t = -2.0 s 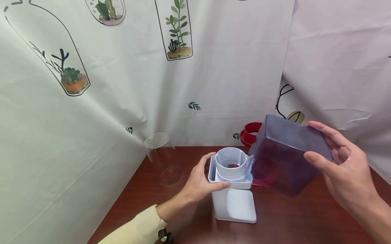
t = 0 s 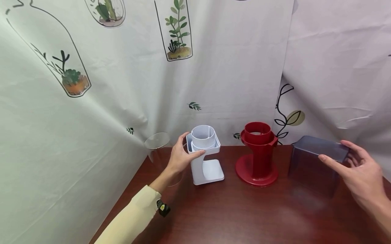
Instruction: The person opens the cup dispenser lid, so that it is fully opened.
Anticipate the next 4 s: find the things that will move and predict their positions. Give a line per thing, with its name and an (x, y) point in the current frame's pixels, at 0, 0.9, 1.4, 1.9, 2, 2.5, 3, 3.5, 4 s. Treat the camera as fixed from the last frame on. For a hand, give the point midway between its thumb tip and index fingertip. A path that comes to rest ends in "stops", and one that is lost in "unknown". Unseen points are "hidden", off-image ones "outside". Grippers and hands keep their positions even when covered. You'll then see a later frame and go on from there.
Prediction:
left hand: (193, 143) (194, 142) (195, 142) (194, 141) (194, 141) (195, 142) (196, 144) (194, 148) (193, 156)
right hand: (334, 151) (329, 152) (329, 155) (329, 154) (329, 154) (331, 155) (333, 157) (332, 161) (330, 165)

